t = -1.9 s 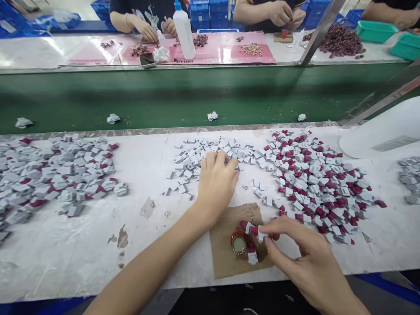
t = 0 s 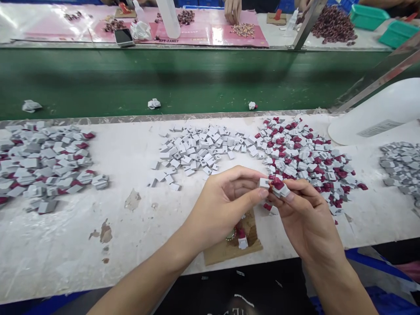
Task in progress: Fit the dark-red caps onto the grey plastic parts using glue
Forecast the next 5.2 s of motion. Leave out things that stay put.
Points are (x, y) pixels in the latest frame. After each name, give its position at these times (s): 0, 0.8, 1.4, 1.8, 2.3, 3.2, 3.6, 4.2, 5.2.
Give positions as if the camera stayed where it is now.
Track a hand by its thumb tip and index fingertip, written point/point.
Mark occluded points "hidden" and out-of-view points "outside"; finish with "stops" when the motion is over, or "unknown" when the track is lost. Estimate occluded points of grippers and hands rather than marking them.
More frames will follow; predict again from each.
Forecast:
grey part with dark-red cap: (279, 186) (258, 184) (199, 90) (31, 113) stops
grey part with dark-red cap: (253, 106) (253, 106) (221, 99) (261, 140) (267, 185) (235, 246) (281, 200) (277, 183) (225, 98)
grey part with dark-red cap: hidden hidden hidden hidden (325, 97) (325, 97) (325, 97) (325, 97) (271, 101)
small grey plastic piece: (264, 183) (252, 183) hidden hidden hidden hidden hidden hidden hidden
small grey plastic piece: hidden hidden hidden hidden hidden (233, 192) (250, 177) (261, 179) hidden
left hand: (272, 191)/(270, 181) (259, 189)/(262, 186) (208, 106)/(205, 104) (217, 128)/(216, 123) (219, 140)/(221, 142) (232, 197)/(237, 194) (256, 187)/(254, 178) (270, 187)/(268, 179) (224, 104)/(223, 99)
right hand: (283, 189)/(285, 184) (263, 191)/(261, 185) (218, 104)/(216, 102) (260, 147)/(259, 144) (267, 190)/(265, 182) (245, 244)/(235, 239) (280, 201)/(279, 193) (279, 185)/(279, 177) (267, 105)/(267, 100)

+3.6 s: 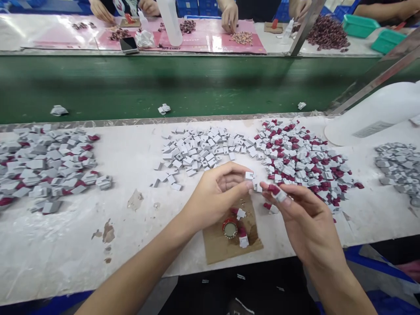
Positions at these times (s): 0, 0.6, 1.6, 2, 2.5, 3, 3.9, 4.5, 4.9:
grey part with dark-red cap: (278, 192) (274, 177) (225, 102) (200, 88) stops
grey part with dark-red cap: (302, 106) (302, 106) (269, 105) (260, 111) (261, 182) (256, 218) (238, 231) (239, 232) (260, 210)
small grey plastic piece: (249, 176) (260, 177) hidden hidden hidden hidden hidden hidden hidden
small grey plastic piece: hidden hidden hidden hidden hidden (231, 143) (227, 188) (222, 198) (228, 193)
left hand: (256, 185)/(254, 177) (269, 185)/(266, 177) (224, 107)/(223, 103) (250, 125)/(256, 115) (225, 154)/(229, 146) (230, 147)/(231, 145) (228, 191)/(230, 188) (220, 199)/(229, 197) (234, 197)/(234, 193)
right hand: (278, 198)/(278, 190) (278, 183)/(278, 176) (265, 108)/(265, 104) (259, 124)/(260, 118) (266, 191)/(262, 191) (258, 225)/(254, 229) (248, 239)/(241, 241) (247, 241)/(240, 245) (260, 215)/(257, 212)

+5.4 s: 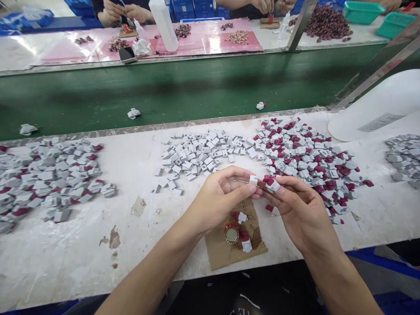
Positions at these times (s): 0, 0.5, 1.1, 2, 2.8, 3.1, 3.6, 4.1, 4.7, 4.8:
grey part with dark-red cap: hidden (268, 185) (214, 103) (177, 118) stops
grey part with dark-red cap: (261, 106) (261, 106) (235, 108) (279, 170) (254, 212) (239, 235) (230, 253) (235, 250) (265, 197) (264, 197)
small grey plastic piece: hidden hidden hidden hidden (243, 198) (229, 199) (225, 195) (229, 190) (257, 186) (256, 185)
left hand: (262, 185)/(258, 180) (265, 193)/(260, 185) (215, 111)/(213, 106) (236, 144)/(237, 144) (261, 203)/(259, 202) (242, 204)/(239, 198) (234, 200)/(230, 194) (239, 195)/(233, 188) (266, 191)/(263, 184) (265, 191)/(263, 184)
right hand: (277, 185)/(277, 181) (265, 191)/(266, 185) (235, 112)/(230, 102) (277, 171)/(272, 168) (263, 207)/(261, 199) (255, 228)/(252, 228) (250, 247)/(243, 253) (254, 241)/(250, 246) (280, 191)/(282, 186) (279, 192)/(281, 187)

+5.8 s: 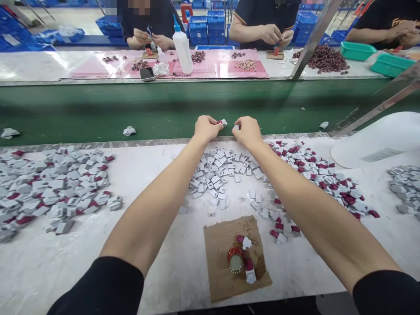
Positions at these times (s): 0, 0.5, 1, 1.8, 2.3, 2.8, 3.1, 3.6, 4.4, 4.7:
grey part with dark-red cap: (222, 123) (94, 150) stops
grey part with dark-red cap: (236, 128) (274, 192) (270, 251) (249, 273) (296, 218) (285, 220) (278, 203) (233, 127) (223, 131) (223, 131)
grey part with dark-red cap: (324, 125) (324, 125) (324, 125) (324, 125) (324, 125) (324, 125) (324, 125) (253, 126) (279, 246) (283, 251)
small grey plastic piece: hidden hidden hidden (241, 205) (267, 202) (265, 202) (260, 193) hidden hidden hidden
small grey plastic piece: hidden hidden hidden hidden hidden hidden hidden hidden (251, 162) (247, 186)
left hand: (222, 128)/(219, 127) (228, 155)/(227, 155) (239, 197)/(244, 208) (247, 211)/(243, 205) (279, 211)/(275, 202) (275, 211)/(274, 204) (270, 200)/(268, 195) (231, 131)/(230, 128) (252, 164)/(249, 163) (249, 188)/(245, 183)
right hand: (236, 129)/(232, 125) (276, 196)/(270, 189) (274, 252)/(268, 250) (261, 276)/(242, 276) (296, 211)/(293, 202) (280, 209)/(279, 203) (272, 198)/(268, 192) (252, 127)/(248, 124) (275, 249)/(273, 246) (283, 252)/(277, 252)

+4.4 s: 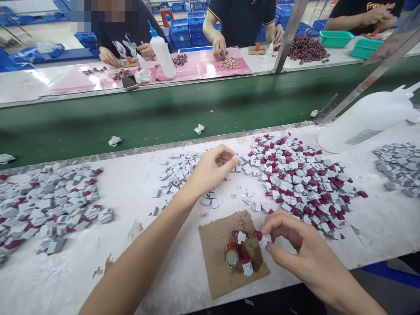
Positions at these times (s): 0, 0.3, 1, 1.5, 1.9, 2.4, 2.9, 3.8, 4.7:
grey part with dark-red cap: (262, 238) (270, 243) (237, 283) (230, 283) (242, 260) (254, 243) (247, 187) (138, 134) (138, 134)
grey part with dark-red cap: (314, 113) (314, 113) (314, 113) (314, 113) (314, 113) (314, 113) (314, 113) (245, 155) (231, 268)
small grey plastic piece: (237, 159) (233, 184) (215, 227) (218, 224) (251, 214) (255, 216) (247, 181) hidden hidden
left hand: (238, 161)/(236, 161) (235, 185)/(232, 181) (213, 230)/(221, 225) (220, 227)/(224, 225) (261, 222)/(255, 211) (262, 221)/(261, 215) (253, 184)/(251, 180) (218, 151)/(222, 153) (231, 218)/(233, 220)
right hand: (267, 242)/(265, 239) (276, 244)/(270, 245) (254, 269)/(251, 279) (252, 267)/(251, 280) (272, 224)/(280, 224) (270, 223)/(269, 216) (255, 184)/(251, 175) (246, 157)/(240, 152) (250, 271)/(237, 269)

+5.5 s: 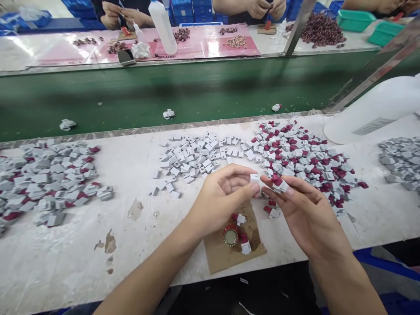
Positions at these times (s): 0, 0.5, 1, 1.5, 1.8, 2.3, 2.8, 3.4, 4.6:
grey part with dark-red cap: (280, 183) (278, 177) (256, 132) (220, 103) (204, 100) stops
grey part with dark-red cap: (276, 108) (276, 108) (276, 108) (243, 104) (259, 116) (263, 199) (233, 243) (242, 239) (260, 183)
small grey plastic piece: (255, 179) (258, 179) (246, 144) hidden hidden hidden hidden hidden hidden
small grey plastic piece: hidden hidden hidden hidden hidden (235, 157) (220, 194) (226, 193) (252, 183)
left hand: (263, 185)/(259, 177) (271, 188)/(266, 181) (253, 148)/(253, 145) (218, 111)/(217, 108) (240, 143)/(247, 136) (235, 154)/(237, 155) (227, 194)/(220, 192) (235, 196)/(228, 191) (262, 192)/(261, 187)
right hand: (283, 186)/(283, 179) (275, 185)/(273, 179) (254, 147)/(252, 138) (240, 108)/(236, 106) (252, 125)/(258, 116) (263, 204)/(258, 197) (248, 246)/(236, 245) (256, 233)/(249, 231) (266, 190)/(261, 185)

